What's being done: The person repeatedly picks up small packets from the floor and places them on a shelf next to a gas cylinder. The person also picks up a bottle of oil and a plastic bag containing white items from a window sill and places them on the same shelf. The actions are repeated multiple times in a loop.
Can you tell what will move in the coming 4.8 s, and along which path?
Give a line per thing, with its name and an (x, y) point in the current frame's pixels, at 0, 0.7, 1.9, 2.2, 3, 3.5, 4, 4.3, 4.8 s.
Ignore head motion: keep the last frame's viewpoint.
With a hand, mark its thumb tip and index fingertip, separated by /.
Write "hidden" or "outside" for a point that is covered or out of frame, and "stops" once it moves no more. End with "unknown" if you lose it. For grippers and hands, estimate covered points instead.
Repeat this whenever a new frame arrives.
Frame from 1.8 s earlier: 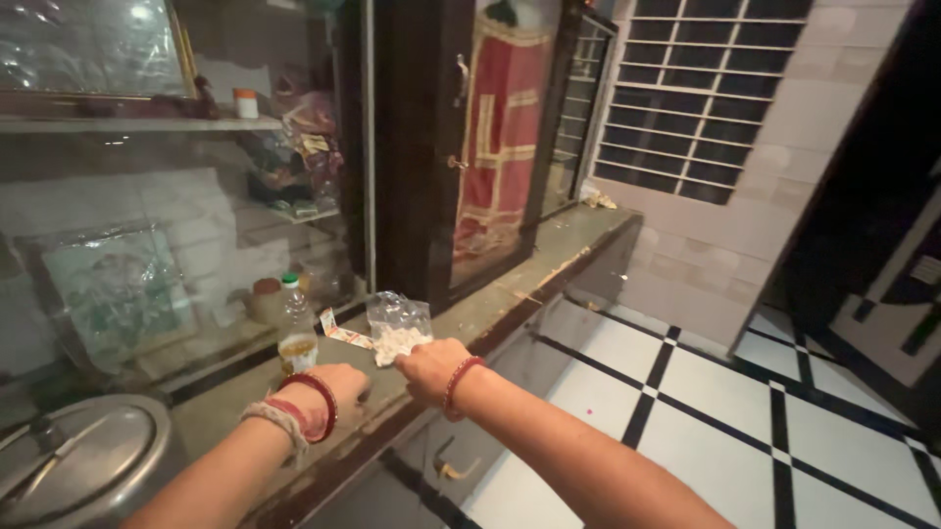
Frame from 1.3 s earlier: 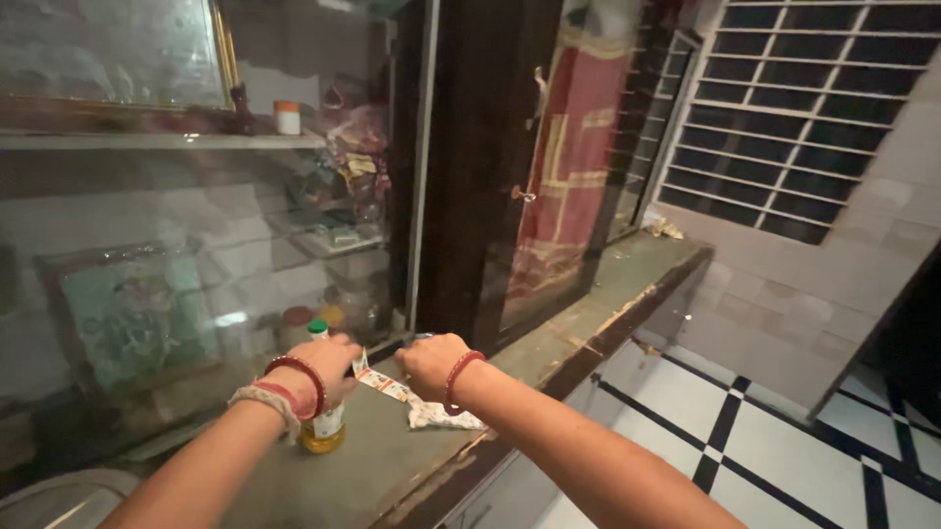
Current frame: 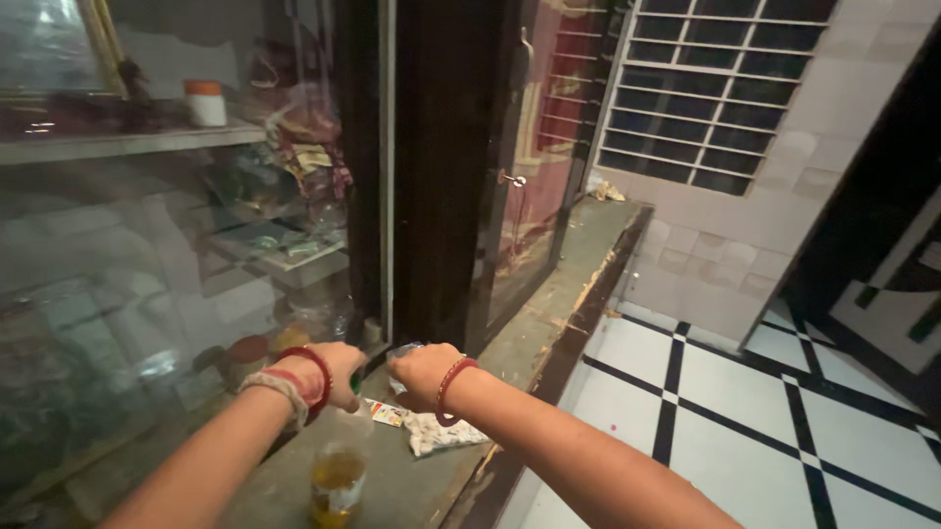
oil bottle with green cap: (343, 456) (463, 423) (479, 414) (482, 419) (484, 421) (492, 430) (597, 484) outside outside
clear plastic bag of white pieces: (432, 419) (432, 419) (432, 419) (432, 419) (433, 406) (448, 390) (570, 406) (693, 472) outside
left hand: (352, 410)/(354, 379) (467, 364)/(461, 344) (431, 376)/(413, 365) (425, 379)/(384, 368) (402, 391)/(391, 392) (420, 362)/(421, 369) (548, 350)/(551, 356) (676, 390)/(674, 396) outside
right hand: (403, 403)/(406, 381) (434, 379)/(456, 372) (460, 357)/(486, 374) (463, 368)/(484, 381) (469, 370)/(483, 381) (478, 383)/(489, 383) (586, 408)/(595, 422) (718, 465)/(727, 481) outside

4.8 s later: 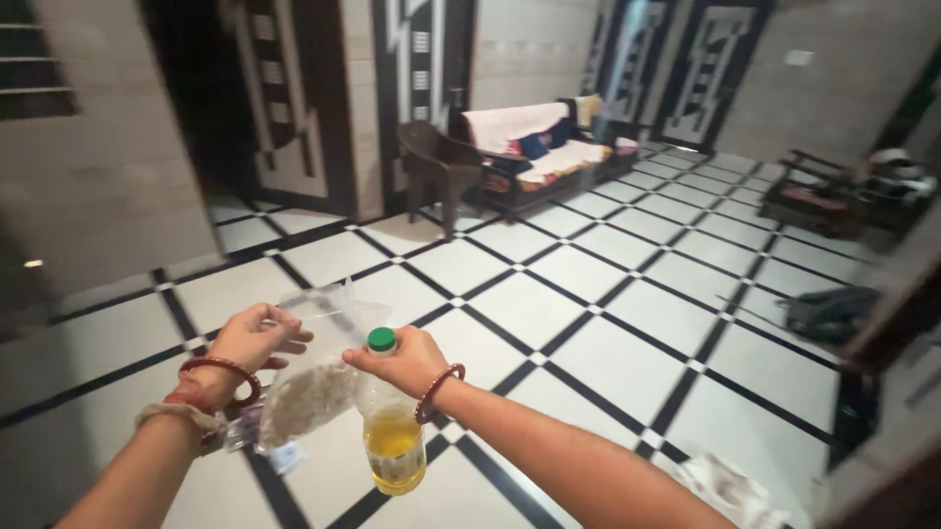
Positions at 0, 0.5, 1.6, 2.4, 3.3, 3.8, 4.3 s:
oil bottle with green cap: (391, 417) (595, 387) (890, 353) outside outside hidden hidden
clear plastic bag of white pieces: (315, 375) (521, 353) (804, 336) outside outside hidden hidden
left hand: (291, 321)/(292, 325) (516, 297)/(506, 297) (864, 290)/(847, 293) outside outside unknown
right hand: (345, 358)/(367, 364) (565, 328)/(581, 342) (894, 298)/(900, 319) outside outside unknown

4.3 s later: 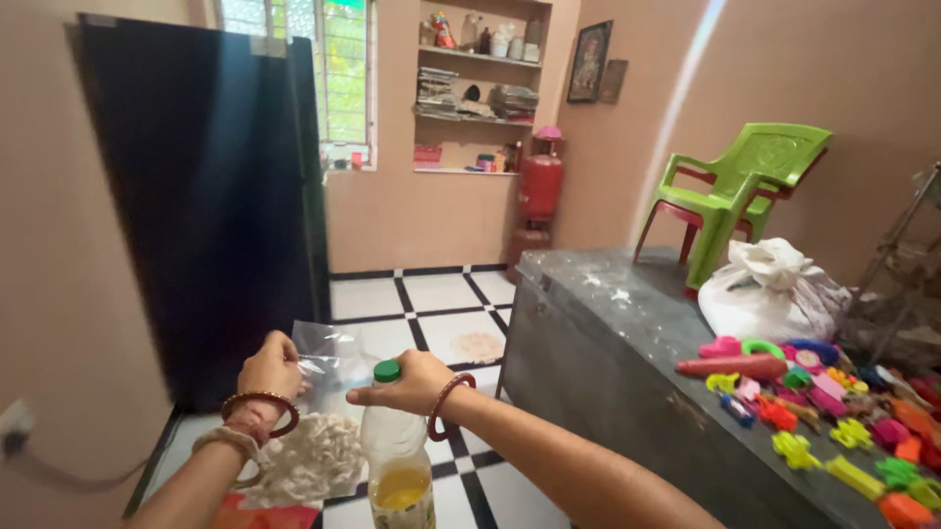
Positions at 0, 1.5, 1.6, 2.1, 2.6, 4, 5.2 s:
oil bottle with green cap: (397, 461) (448, 224) (446, 216) (446, 199) (460, 178) (459, 161) (447, 145)
clear plastic bag of white pieces: (316, 426) (411, 211) (411, 206) (420, 183) (438, 164) (442, 156) (424, 161)
left hand: (291, 360)/(295, 358) (416, 203)/(403, 185) (418, 198)/(405, 180) (430, 187)/(414, 169) (445, 168)/(433, 154) (436, 147)/(438, 143) (418, 153)/(416, 149)
right hand: (352, 400)/(394, 402) (433, 197)/(445, 199) (432, 192)/(443, 197) (435, 179)/(444, 184) (451, 161)/(458, 165) (454, 146)/(460, 149) (443, 131)/(448, 135)

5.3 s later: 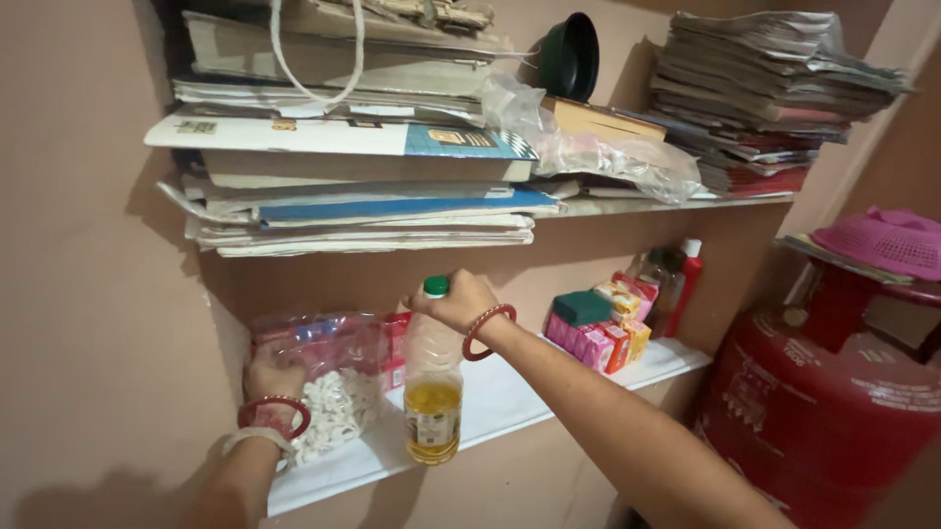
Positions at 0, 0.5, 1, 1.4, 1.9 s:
oil bottle with green cap: (434, 376) (440, 372) (470, 369) (489, 369) (561, 369)
left hand: (297, 355)/(287, 337) (332, 363)/(347, 329) (366, 409)/(383, 396) (359, 420)/(386, 409) (484, 409)/(504, 377)
right hand: (408, 300)/(428, 297) (415, 302)/(443, 304) (449, 300)/(477, 308) (475, 299)/(509, 297) (559, 299)/(580, 299)

